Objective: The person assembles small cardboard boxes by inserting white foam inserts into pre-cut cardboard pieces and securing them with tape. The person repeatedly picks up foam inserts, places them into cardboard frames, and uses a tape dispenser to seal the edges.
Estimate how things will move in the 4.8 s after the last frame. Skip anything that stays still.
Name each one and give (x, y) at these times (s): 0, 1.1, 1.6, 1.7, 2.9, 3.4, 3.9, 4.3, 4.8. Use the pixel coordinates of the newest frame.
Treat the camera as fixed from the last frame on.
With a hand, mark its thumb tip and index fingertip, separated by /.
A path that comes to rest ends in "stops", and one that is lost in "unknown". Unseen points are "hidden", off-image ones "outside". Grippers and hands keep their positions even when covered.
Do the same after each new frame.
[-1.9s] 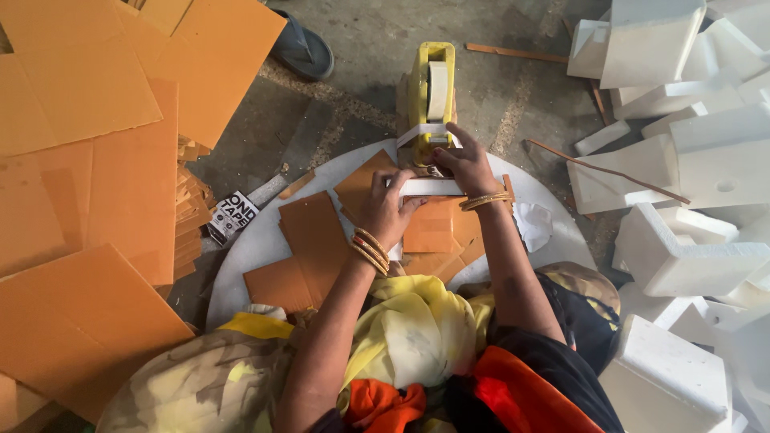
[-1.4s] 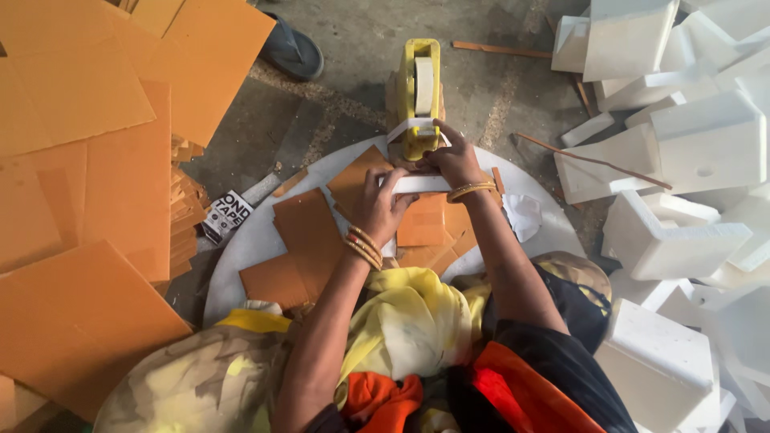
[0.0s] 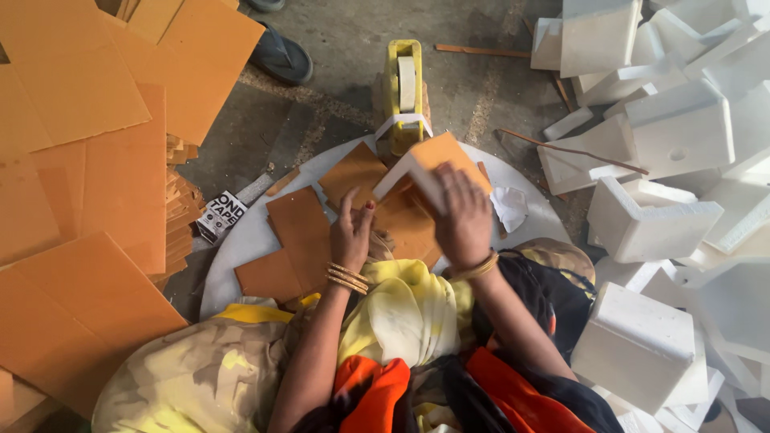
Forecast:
cardboard-covered foam corner: (433, 180) (426, 212) (428, 205) (427, 206) (429, 211) (431, 231) (418, 238) stops
left hand: (373, 208)/(360, 190) (397, 205)/(395, 186) (423, 194)/(406, 175) (424, 195)/(406, 174) (424, 217)/(405, 177) (420, 246)/(411, 202) (414, 261)/(413, 220) (407, 265)/(410, 226) (410, 271)/(413, 232)
right hand: (442, 212)/(437, 174) (440, 155)/(437, 159) (432, 207)/(435, 178) (430, 207)/(433, 179) (420, 151)/(429, 117) (423, 177)/(428, 136) (422, 204)/(440, 155) (436, 193)/(456, 157) (426, 195)/(436, 170)

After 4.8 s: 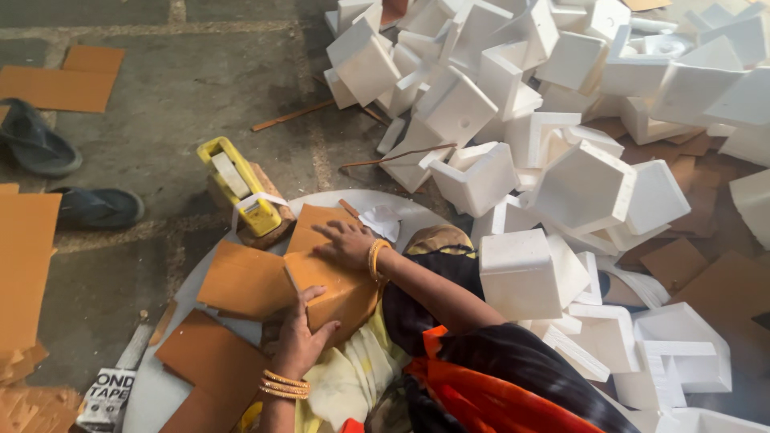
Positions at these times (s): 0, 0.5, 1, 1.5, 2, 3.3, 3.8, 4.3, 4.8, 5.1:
cardboard-covered foam corner: (331, 289) (340, 297) (332, 303) (335, 392) hidden hidden hidden hidden hidden hidden
white foam corner insert: (476, 178) (476, 178) (476, 178) (476, 178) (476, 178) (428, 178) (320, 276) (322, 280) (316, 284) (311, 283)
light orange L-shaped cardboard piece: (255, 279) (255, 279) (255, 279) (255, 279) (255, 279) (255, 279) (255, 279) (318, 233) stops
left hand: (339, 325)/(321, 291) (343, 333)/(309, 282) (306, 335)/(286, 299) (259, 340)/(239, 316) (271, 334)/(252, 315) (255, 295)/(213, 282) (290, 272)/(272, 275) (300, 290)/(275, 265) (311, 287)/(273, 263) (307, 272)/(268, 246)
right hand: (317, 251)/(314, 225) (302, 256)/(308, 256) (313, 281)/(316, 272) (330, 384)/(323, 359) (488, 62)/(478, 38) (465, 186)/(473, 152) (344, 264)/(339, 237) (332, 225)/(333, 202) (323, 271)/(316, 246) (319, 269)/(311, 245)

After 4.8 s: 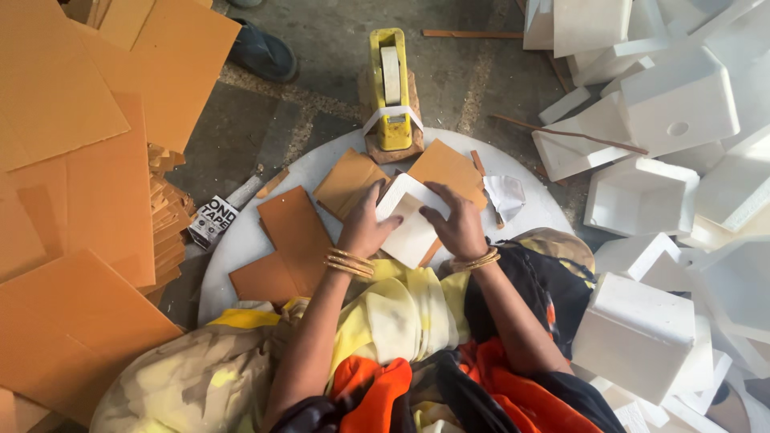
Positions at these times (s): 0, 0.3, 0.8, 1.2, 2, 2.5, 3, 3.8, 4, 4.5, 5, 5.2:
white foam corner insert: (410, 220) (406, 216) (402, 211) (404, 211) (429, 191) (429, 192) (425, 196) (419, 217) (420, 213) (404, 179) (398, 169) (392, 162)
dark orange L-shaped cardboard piece: (290, 249) (290, 249) (290, 249) (290, 249) (290, 249) (281, 263) (284, 243) (220, 184) (310, 151) (390, 223) (366, 206) (373, 206)
left hand: (401, 218)/(379, 178) (405, 203)/(381, 159) (393, 193)/(386, 156) (407, 189)/(393, 157) (423, 187)/(409, 161) (433, 188)/(416, 161) (438, 188)/(423, 161) (429, 185)/(414, 165) (415, 179)/(400, 157) (403, 188)/(388, 167) (392, 185)/(376, 166) (388, 177)/(373, 159)
right hand: (422, 211)/(428, 185) (419, 208)/(423, 180) (416, 198)/(415, 170) (420, 195)/(411, 163) (321, 203)/(314, 191) (318, 223)/(301, 203) (318, 241)/(302, 243) (343, 172)/(289, 143) (422, 173)/(384, 113) (444, 229)/(412, 198) (381, 273)/(391, 193) (389, 264)/(388, 195)

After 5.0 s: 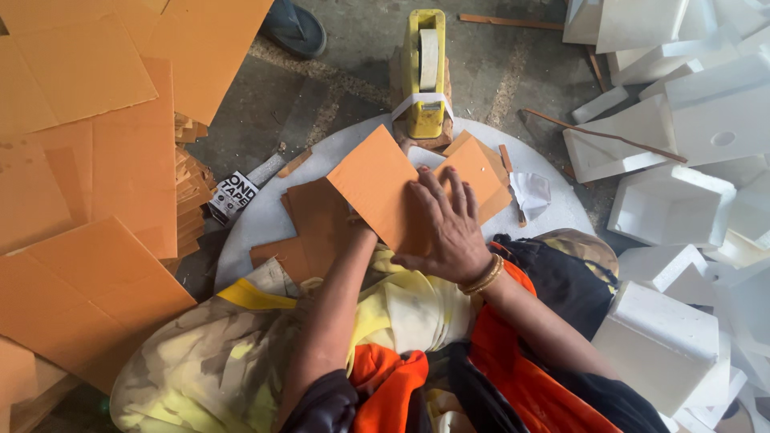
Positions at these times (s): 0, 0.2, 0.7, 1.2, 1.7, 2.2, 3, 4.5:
light orange L-shaped cardboard piece: (472, 150) (472, 150) (445, 146) (440, 149) (432, 141) (428, 148) (416, 143) hidden
dark orange L-shaped cardboard piece: (409, 196) (413, 197) (424, 186) (425, 188) (420, 189) (424, 195) (425, 191) (426, 186)
left hand: (413, 174)/(399, 153) (411, 165)/(396, 146) (421, 162)/(406, 138) (412, 170)/(398, 143) (405, 160)/(392, 139) (411, 172)/(393, 151) (411, 165)/(394, 147) (421, 166)/(401, 147)
right hand: (398, 263)/(416, 182) (406, 254)/(413, 184) (410, 223)/(404, 191) (398, 227)/(398, 180) (429, 194)/(452, 168) (419, 178)/(441, 143) (435, 120)/(431, 125) (433, 130)/(446, 92)

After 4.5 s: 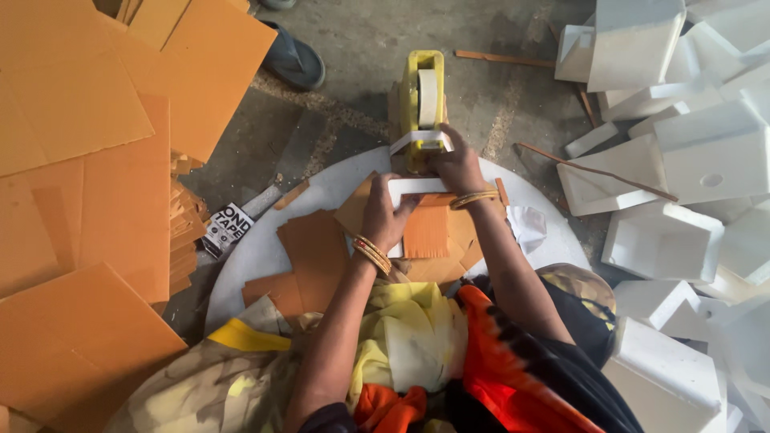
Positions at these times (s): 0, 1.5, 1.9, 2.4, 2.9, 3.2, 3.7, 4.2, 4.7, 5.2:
white foam corner insert: (413, 190) (417, 206) (421, 192) (412, 198) (416, 198) (420, 191) (421, 191) (416, 195) (418, 204) (431, 241)
light orange L-shaped cardboard piece: hidden (426, 189) (449, 175) hidden hidden hidden hidden hidden hidden (428, 220)
dark orange L-shaped cardboard piece: (426, 224) (422, 237) (423, 224) (417, 234) (419, 232) (418, 227) (422, 229) (422, 230) (421, 235) (428, 262)
left hand: (418, 196)/(398, 178) (411, 214)/(395, 188) (393, 230)/(366, 202) (416, 206)/(405, 178) (413, 205)/(403, 184) (417, 198)/(405, 181) (416, 200)/(407, 182) (413, 203)/(405, 181) (417, 211)/(408, 192) (416, 252)/(420, 228)
right hand: (429, 160)/(442, 123) (427, 213)/(440, 183) (444, 205)/(452, 190) (421, 209)/(423, 185) (426, 129)/(428, 136) (434, 218)/(432, 220) (424, 208)/(434, 205) (439, 167)/(447, 137) (426, 175)/(440, 133) (438, 192)/(445, 166)

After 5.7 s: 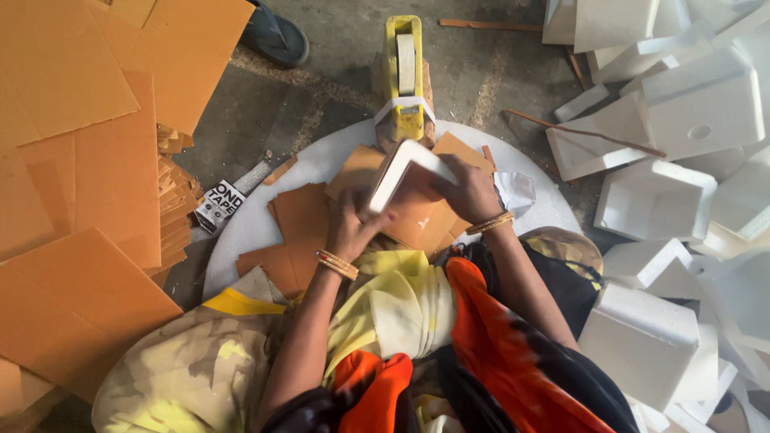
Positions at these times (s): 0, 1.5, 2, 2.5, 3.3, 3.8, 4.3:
white foam corner insert: (409, 172) (409, 159) (410, 158) (408, 165) (425, 215) (398, 184) (416, 200)
light orange L-shaped cardboard piece: (385, 168) hidden hidden hidden (416, 195) (378, 172) (417, 192)
dark orange L-shaped cardboard piece: (414, 201) (407, 197) (412, 198) (411, 201) (419, 233) (395, 211) hidden
left hand: (391, 214)/(366, 188) (402, 167)/(387, 149) (401, 168)/(392, 145) (401, 175)/(397, 152) (405, 221)/(409, 198) (371, 199)/(354, 182) (383, 200)/(369, 176)
right hand: (430, 184)/(437, 161) (415, 181)/(413, 185) (414, 176)/(437, 164) (424, 136)/(438, 103) (429, 182)/(447, 136) (432, 196)/(429, 180) (411, 247)/(392, 209)

